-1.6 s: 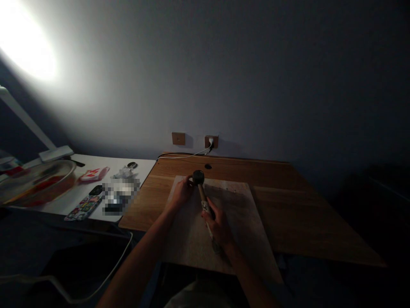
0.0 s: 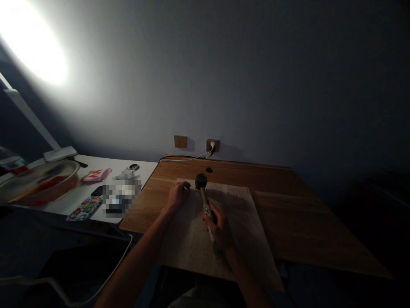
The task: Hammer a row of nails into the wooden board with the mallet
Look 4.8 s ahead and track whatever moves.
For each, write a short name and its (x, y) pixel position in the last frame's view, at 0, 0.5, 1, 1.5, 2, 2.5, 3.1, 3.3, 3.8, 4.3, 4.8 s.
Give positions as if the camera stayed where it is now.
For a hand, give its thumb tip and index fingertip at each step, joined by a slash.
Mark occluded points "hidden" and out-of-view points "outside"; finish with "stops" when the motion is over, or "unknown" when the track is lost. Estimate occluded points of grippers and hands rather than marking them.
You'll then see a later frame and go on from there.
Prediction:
rubber mallet with wooden handle: (207, 210) (203, 208) (201, 210) (199, 212) (214, 230) (214, 231) (211, 237) stops
square wooden board: (215, 224) (215, 224) (215, 224) (215, 224) (215, 224) (215, 224) (220, 227) (246, 227) (295, 231) (284, 230) (218, 231)
left hand: (186, 190)/(190, 188) (188, 190)/(192, 188) (187, 190)/(191, 183) (188, 189)/(190, 182) (188, 191)/(191, 184) (185, 193)/(186, 187) (188, 224)/(187, 213) (212, 233)/(213, 222) (264, 254)/(266, 233) (249, 238)/(251, 232) (176, 229)/(180, 217)
right hand: (204, 213)/(204, 201) (201, 212)/(200, 200) (198, 214)/(200, 201) (197, 216)/(198, 201) (207, 232)/(207, 223) (210, 238)/(207, 229) (247, 259)/(243, 243) (277, 253)/(273, 243) (374, 269)/(377, 262) (371, 267)/(371, 263) (298, 274)/(292, 259)

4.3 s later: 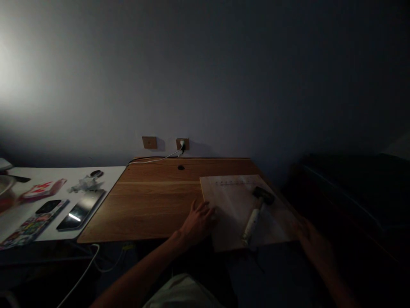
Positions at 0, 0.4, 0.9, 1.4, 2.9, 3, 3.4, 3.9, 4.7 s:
square wooden board: (243, 210) (190, 222) (179, 225) stops
left hand: (216, 222)/(217, 216) (147, 229)/(151, 217) (152, 197)/(153, 192) (153, 196)/(158, 185) (154, 187)/(155, 187) (157, 188)/(157, 188) (161, 191)/(161, 191) (159, 186)/(159, 189) (166, 191)/(166, 192)
right hand: (295, 222)/(298, 220) (251, 240)/(248, 230) (206, 188)/(207, 190) (201, 184)/(204, 184) (192, 187)/(195, 187) (191, 189)/(194, 188) (191, 178)/(193, 182) (185, 187)/(188, 188) (189, 172)/(191, 179)

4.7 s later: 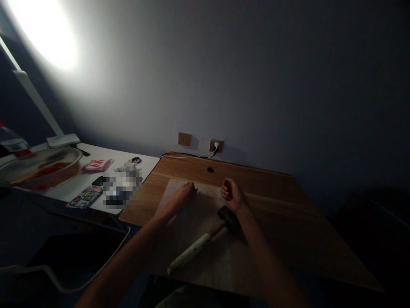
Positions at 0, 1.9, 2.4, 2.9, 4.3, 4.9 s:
square wooden board: (204, 228) (204, 228) (204, 228) (204, 228) (180, 218) (183, 219)
bunch of small metal nails: hidden hidden (199, 191) hidden (181, 202) (181, 202)
left hand: (195, 190)/(194, 191) (201, 186)/(202, 190) unknown
right hand: (223, 177)/(224, 185) (213, 191)/(213, 194) (201, 190)/(194, 187) (214, 189)/(209, 184) (214, 227)/(213, 217) (219, 230)/(218, 219)

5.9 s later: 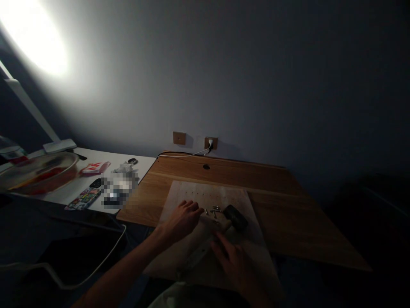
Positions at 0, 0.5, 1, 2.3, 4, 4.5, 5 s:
rubber mallet with wooden handle: (211, 240) (236, 248) (251, 236) (252, 221) (246, 222) stops
left hand: (198, 218)/(202, 215) (205, 213)/(206, 214) (221, 197)/(224, 196) (230, 199)/(236, 193) stops
right hand: (213, 243)/(212, 233) (236, 246)/(227, 245) (246, 233)/(257, 216) (247, 219)/(249, 211) (243, 222)/(244, 209) stops

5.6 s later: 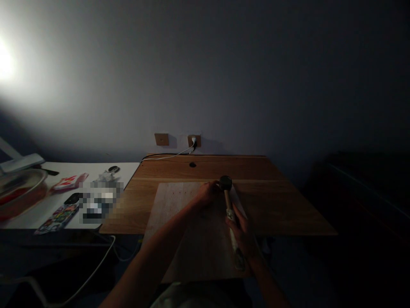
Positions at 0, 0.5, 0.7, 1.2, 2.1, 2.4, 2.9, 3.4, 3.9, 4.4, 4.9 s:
left hand: (218, 192)/(222, 185) (218, 194)/(221, 184) (213, 191)/(218, 180) (198, 204)/(202, 201) (206, 194)/(211, 190) (208, 192)/(212, 190) (209, 193)/(213, 191) (210, 193)/(212, 190) (210, 192)/(211, 191) (210, 192)/(211, 192) (202, 198)/(205, 195)

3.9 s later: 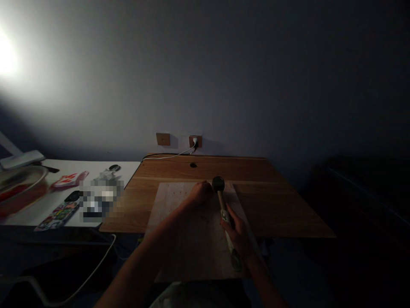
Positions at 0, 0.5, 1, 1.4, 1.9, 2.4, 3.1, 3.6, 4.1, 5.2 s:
rubber mallet with wooden handle: (225, 216) (224, 217) (225, 216) (226, 216) (227, 216) (226, 215) (218, 213) (216, 214) (216, 215) (220, 213)
left hand: (211, 193)/(211, 192) (211, 193)/(211, 193) (203, 198)/(206, 195) (201, 201)/(207, 201) (202, 192)/(207, 187) (202, 193)/(206, 191) (203, 193)/(207, 192) (203, 194)/(206, 183) (203, 194)/(206, 182) (195, 204)/(197, 206)
right hand: (221, 218)/(223, 201) (220, 219)/(223, 202) (220, 218)/(224, 203) (222, 217)/(225, 201) (223, 217)/(225, 202) (222, 216)/(223, 201) (215, 214)/(216, 199) stops

